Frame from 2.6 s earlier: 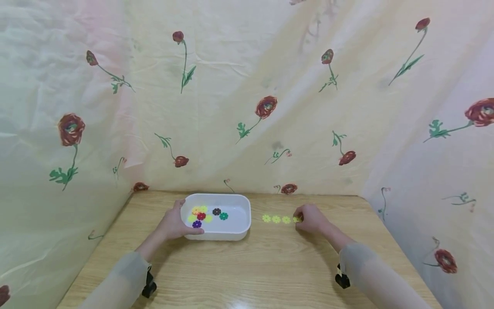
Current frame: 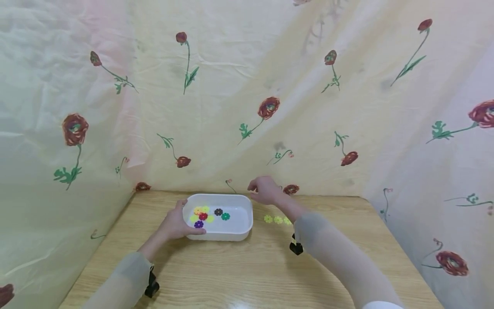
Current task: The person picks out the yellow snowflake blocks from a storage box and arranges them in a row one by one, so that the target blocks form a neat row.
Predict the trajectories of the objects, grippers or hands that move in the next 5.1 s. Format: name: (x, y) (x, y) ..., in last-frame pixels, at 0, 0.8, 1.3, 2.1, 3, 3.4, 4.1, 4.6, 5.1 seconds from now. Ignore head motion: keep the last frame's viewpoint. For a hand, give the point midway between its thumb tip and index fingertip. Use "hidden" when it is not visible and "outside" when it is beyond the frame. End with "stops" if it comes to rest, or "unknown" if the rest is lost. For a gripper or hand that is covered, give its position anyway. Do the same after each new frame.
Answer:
yellow snowflake block: (210, 220) (210, 220) (210, 220) (210, 219) (213, 222) (219, 214) (237, 204) (255, 199) (269, 197)
right hand: (258, 193) (236, 200) (229, 208) (218, 221) (219, 225) (224, 218) (241, 207) (260, 201) (275, 198)

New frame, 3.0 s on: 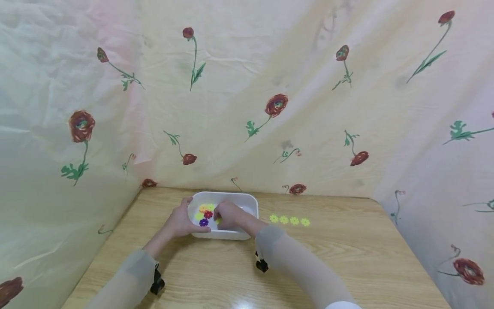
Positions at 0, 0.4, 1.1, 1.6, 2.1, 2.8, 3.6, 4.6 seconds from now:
yellow snowflake block: (218, 221) (224, 213) (242, 204) (261, 198) (275, 197) (301, 199) (316, 209) (314, 220)
right hand: (224, 224) (230, 217) (247, 206) (266, 201) (281, 198) (306, 200) (322, 211) (321, 223)

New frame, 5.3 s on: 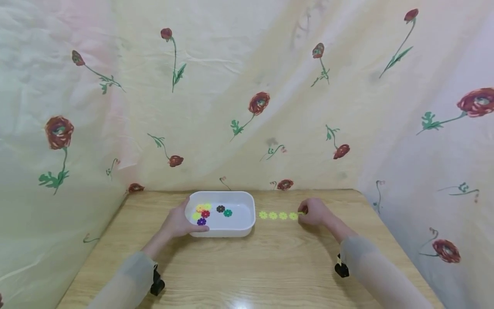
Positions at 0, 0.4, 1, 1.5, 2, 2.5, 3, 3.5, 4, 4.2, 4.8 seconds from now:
right hand: (308, 215) (294, 197) (259, 186) (237, 189) (221, 197) (209, 206) (202, 212) (200, 219) (201, 221) (203, 221) (206, 221)

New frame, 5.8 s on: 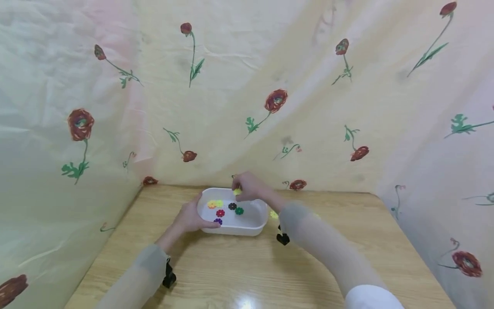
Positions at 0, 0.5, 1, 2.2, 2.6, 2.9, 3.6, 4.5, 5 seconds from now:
yellow snowflake block: (237, 192) (270, 186) (291, 185) (316, 196) (322, 203) (324, 207) (324, 213) (324, 215) (325, 217)
right hand: (243, 195) (276, 188) (298, 187) (323, 199) (329, 205) (332, 211) (332, 217) (329, 209) (315, 199)

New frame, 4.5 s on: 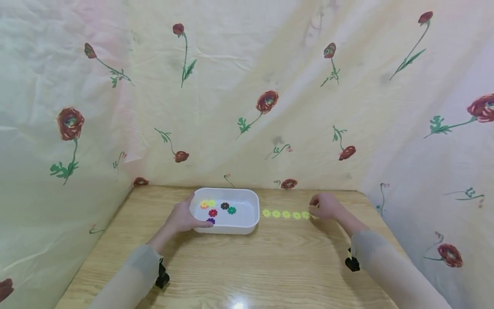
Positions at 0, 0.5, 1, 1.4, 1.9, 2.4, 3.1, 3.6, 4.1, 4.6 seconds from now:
right hand: (319, 208) (306, 197) (286, 190) (270, 186) (256, 186) (242, 190) (225, 194) (218, 199) (210, 204) (210, 206)

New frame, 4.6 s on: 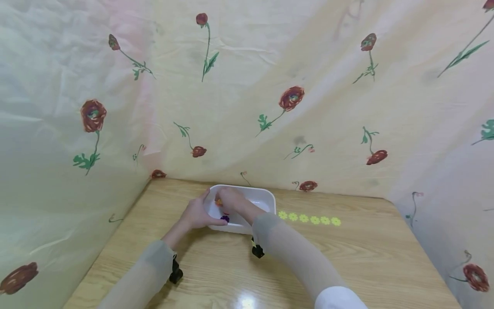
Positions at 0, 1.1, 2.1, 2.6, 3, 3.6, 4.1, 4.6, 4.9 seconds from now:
yellow snowflake block: hidden (228, 200) (253, 189) (276, 185) (293, 186) (316, 192) (333, 200) (344, 210) (347, 214)
right hand: (226, 204) (238, 209) (259, 191) (282, 187) (299, 188) (322, 195) (340, 202) (351, 212) (355, 216)

